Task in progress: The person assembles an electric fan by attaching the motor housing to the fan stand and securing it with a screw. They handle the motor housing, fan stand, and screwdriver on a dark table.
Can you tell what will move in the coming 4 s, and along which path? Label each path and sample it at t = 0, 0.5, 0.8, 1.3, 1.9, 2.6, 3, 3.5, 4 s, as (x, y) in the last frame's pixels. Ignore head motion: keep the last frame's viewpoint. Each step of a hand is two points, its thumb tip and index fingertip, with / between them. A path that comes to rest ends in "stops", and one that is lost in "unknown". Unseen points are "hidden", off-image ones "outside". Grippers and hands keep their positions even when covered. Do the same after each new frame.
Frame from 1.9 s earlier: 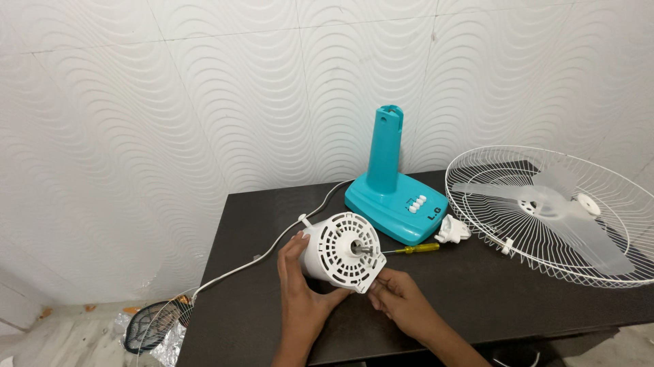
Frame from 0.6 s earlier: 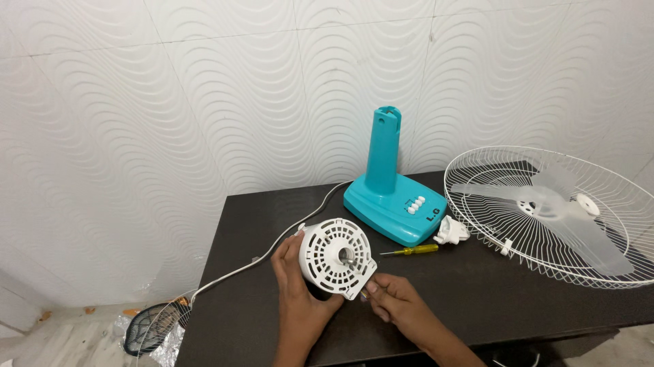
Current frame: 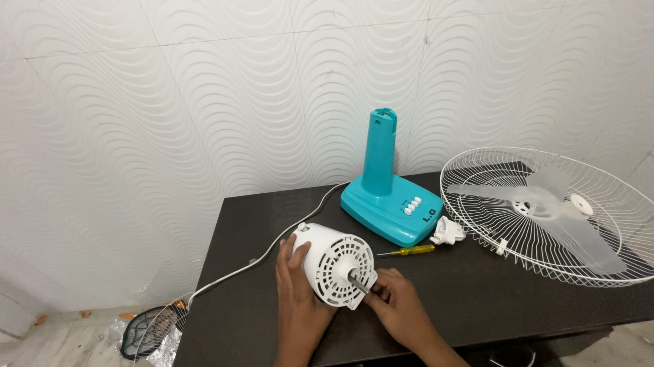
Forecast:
white fan motor housing: (333, 265) (335, 266) (329, 266) (321, 263) (322, 262) (318, 262) stops
white plastic neck bracket: (447, 232) (447, 232) (447, 232) (447, 232) (447, 232) (447, 232) (441, 233) (445, 236) (415, 277)
left hand: (357, 293)/(307, 243) (351, 299)/(331, 245) (344, 293)/(339, 248) (337, 287)/(327, 243) (341, 287)/(324, 241) (340, 289)/(321, 242) (341, 287)/(315, 241) (340, 286)/(315, 240) (341, 287)/(310, 238)
right hand: (363, 294)/(357, 284) (372, 282)/(365, 268) (377, 267)/(379, 247) (355, 283)/(368, 297) (363, 283)/(367, 307) (363, 281)/(370, 308) (434, 246)/(435, 236) (446, 254)/(444, 239) (409, 296)/(403, 269)

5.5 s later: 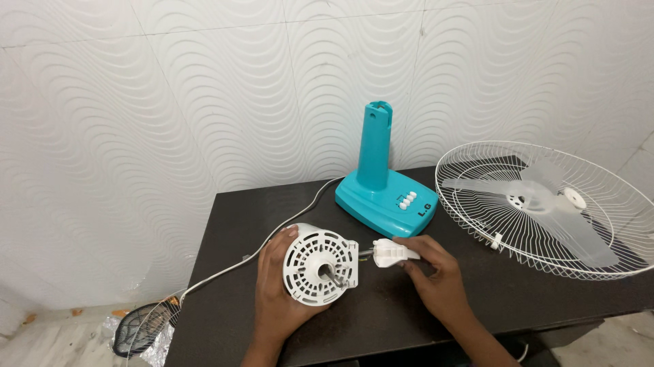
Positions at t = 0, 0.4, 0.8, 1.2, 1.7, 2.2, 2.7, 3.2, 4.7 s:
white fan motor housing: (317, 265) (313, 263) (289, 250) (288, 247) (290, 248) (299, 251) (289, 247) (289, 249) (288, 254)
white plastic neck bracket: (391, 253) (384, 244) (382, 240) (373, 238) (373, 237) (362, 244) (344, 246) (347, 237) (342, 260)
left hand: (339, 292)/(295, 233) (336, 286)/(285, 228) (320, 272)/(267, 227) (320, 269)/(262, 225) (322, 271)/(263, 225) (327, 279)/(271, 224) (321, 272)/(264, 224) (319, 275)/(264, 222) (300, 268)/(271, 232)
right hand: (402, 266)/(396, 240) (397, 254)/(389, 235) (386, 244)/(383, 225) (380, 242)/(376, 223) (382, 241)/(379, 220) (377, 249)/(378, 228) (364, 253)/(357, 241) (357, 244)/(360, 220) (352, 272)/(346, 261)

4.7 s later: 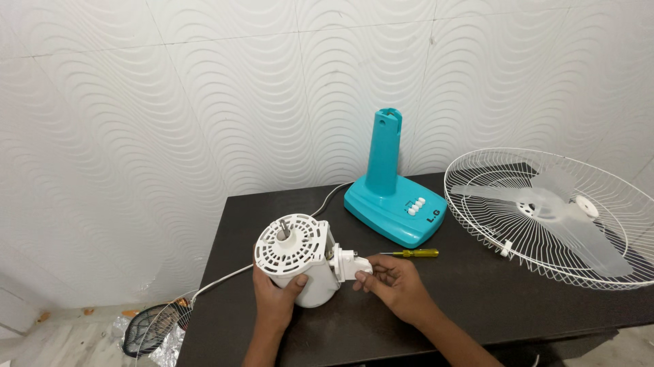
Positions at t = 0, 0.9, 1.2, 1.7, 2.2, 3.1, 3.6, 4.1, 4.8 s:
white fan motor housing: (297, 259) (296, 259) (282, 256) (284, 257) (280, 257) (216, 264) (222, 264) (234, 262) (259, 251)
white plastic neck bracket: (350, 265) (348, 259) (321, 242) (328, 246) (324, 244) (265, 242) (273, 244) (286, 247) (313, 250)
teal fan stand: (389, 192) (389, 192) (389, 192) (384, 191) (368, 204) (385, 199) (380, 207) (384, 208) (388, 204)
left hand: (309, 272)/(281, 237) (317, 273)/(283, 238) (291, 260)/(259, 239) (298, 263)/(268, 240) (294, 262)/(262, 241) (244, 269)/(189, 258) (253, 272)/(188, 256) (267, 272)/(201, 250) (290, 282)/(223, 238)
right hand: (360, 277)/(354, 267) (358, 277)/(352, 257) (374, 250)/(371, 234) (369, 181)/(394, 151) (351, 192)/(366, 163) (354, 213)/(333, 186) (353, 225)/(328, 209) (348, 245)/(322, 212) (336, 251)/(321, 227)

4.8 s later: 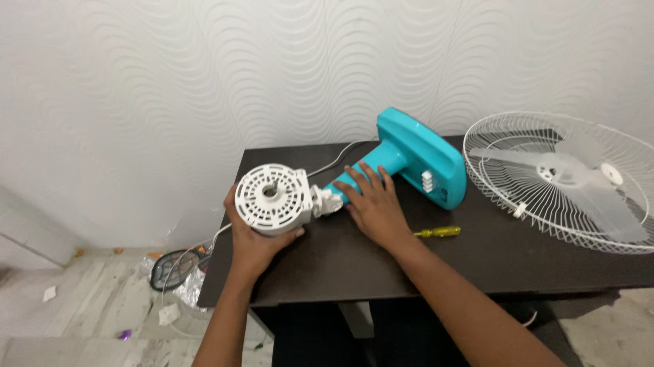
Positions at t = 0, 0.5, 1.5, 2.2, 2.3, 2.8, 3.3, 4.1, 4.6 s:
white fan motor housing: (274, 199) (288, 199) (271, 205) (287, 222) (288, 220) (288, 221) (270, 217) (265, 219) (264, 218)
teal fan stand: (405, 161) (408, 161) (410, 159) (410, 159) (410, 159) (410, 159) (410, 159) (419, 157) (418, 154)
left hand: (302, 230)/(240, 184) (304, 232)/(257, 180) (291, 223)/(244, 184) (290, 243)/(267, 190) (285, 245)/(268, 189) (294, 203)/(294, 172) (324, 228)/(314, 209) (323, 228)/(308, 202) (322, 226)/(307, 197)
right hand: (349, 207)/(335, 182) (351, 201)/(341, 177) (344, 225)/(333, 196) (338, 214)/(337, 204) (338, 217)/(337, 204) (337, 215)/(338, 204) (347, 202)/(351, 195) (361, 171)/(361, 175) (364, 167)/(358, 174)

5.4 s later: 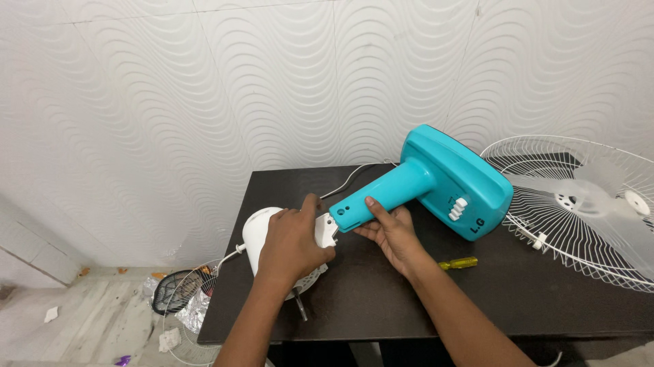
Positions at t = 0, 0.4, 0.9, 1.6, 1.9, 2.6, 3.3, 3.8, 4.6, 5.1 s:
white plastic neck bracket: (326, 230) (324, 231) (326, 237) (323, 237) (324, 239) (322, 238) (324, 238) (324, 238) (319, 238) (316, 239)
teal fan stand: (431, 181) (429, 179) (425, 182) (426, 183) (426, 183) (423, 181) (424, 179) (424, 179) (421, 177) (418, 174)
left hand: (329, 256)/(319, 208) (326, 254)/(319, 209) (331, 257)/(319, 191) (329, 250)/(325, 211) (330, 250)/(325, 210) (330, 252)/(325, 210) (330, 248)/(329, 219) (330, 247)/(329, 221) (324, 248)/(325, 221) (323, 248)/(324, 219)
right hand: (368, 198)/(364, 201) (368, 197)/(366, 198) (360, 204)/(356, 202) (360, 207)/(355, 204) (359, 208)/(355, 205) (363, 203)/(350, 210) (365, 200)/(356, 203) (365, 201)/(356, 204) (468, 264)/(458, 266) (532, 238)/(532, 230)

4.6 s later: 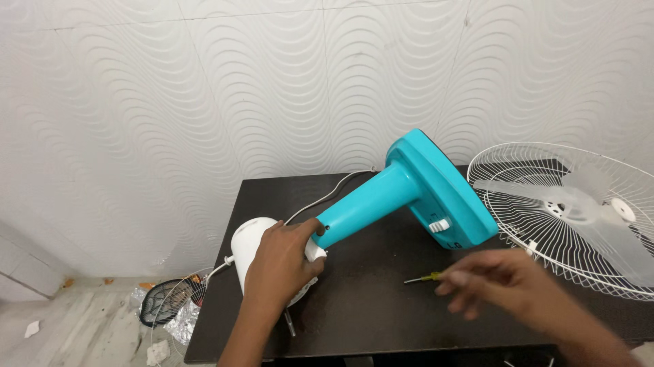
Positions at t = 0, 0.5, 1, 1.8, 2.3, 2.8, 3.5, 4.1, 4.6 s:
white fan motor housing: (256, 257) (257, 250) (261, 237) (259, 244) (257, 248) stops
metal screw: hidden hidden hidden (567, 213) (408, 234) (327, 231) (313, 233) stops
left hand: (319, 261)/(320, 233) (318, 261)/(318, 231) (320, 258)/(319, 228) (319, 265)/(321, 231) (320, 263)/(320, 234) (320, 264)/(318, 236) (320, 263)/(307, 224) (318, 264)/(307, 219) (319, 263)/(313, 222)
right hand: (462, 276)/(452, 277) (525, 247)/(525, 239) (535, 268)/(536, 265) (573, 220)/(571, 219) (426, 254)/(427, 240) (335, 237)/(330, 226) (323, 243)/(312, 233) (342, 245)/(353, 256) (351, 214)/(343, 223)

